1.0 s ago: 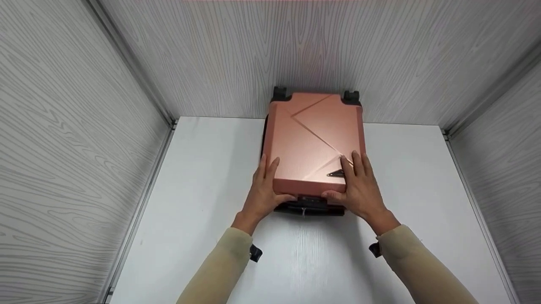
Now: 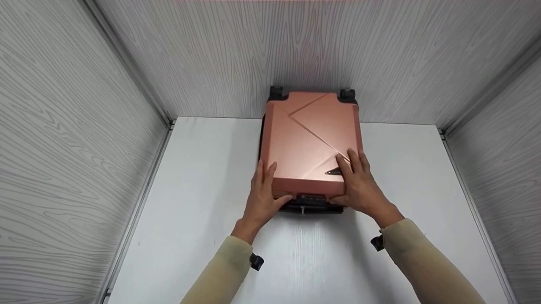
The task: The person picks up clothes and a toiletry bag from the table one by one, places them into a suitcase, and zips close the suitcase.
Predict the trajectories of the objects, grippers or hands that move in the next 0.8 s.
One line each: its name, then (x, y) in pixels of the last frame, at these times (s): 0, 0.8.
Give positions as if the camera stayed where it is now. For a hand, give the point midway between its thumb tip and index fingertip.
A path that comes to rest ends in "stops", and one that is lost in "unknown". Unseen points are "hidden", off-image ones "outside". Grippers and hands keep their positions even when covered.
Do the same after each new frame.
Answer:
left hand: (280, 175) (300, 205)

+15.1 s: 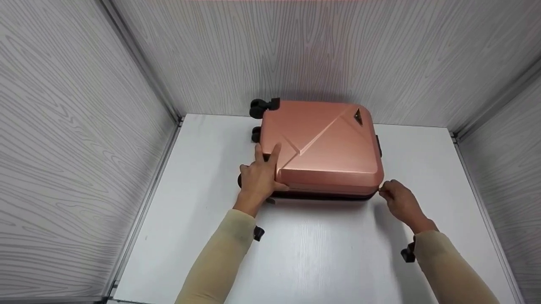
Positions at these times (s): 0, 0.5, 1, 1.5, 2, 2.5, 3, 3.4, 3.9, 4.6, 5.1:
right hand: (377, 189) (374, 190) (373, 195) (371, 194) (371, 197) (367, 200) (365, 201) (363, 202) (362, 200) (354, 203) (356, 201)

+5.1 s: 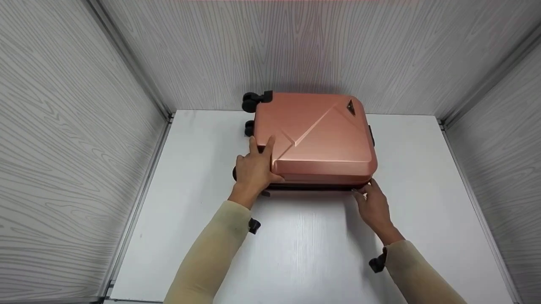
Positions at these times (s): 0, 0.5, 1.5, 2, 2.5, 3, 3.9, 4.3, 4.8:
right hand: (351, 190) (342, 192) (337, 192) (330, 193) (320, 192) (321, 193) (316, 193) (315, 193) (310, 193)

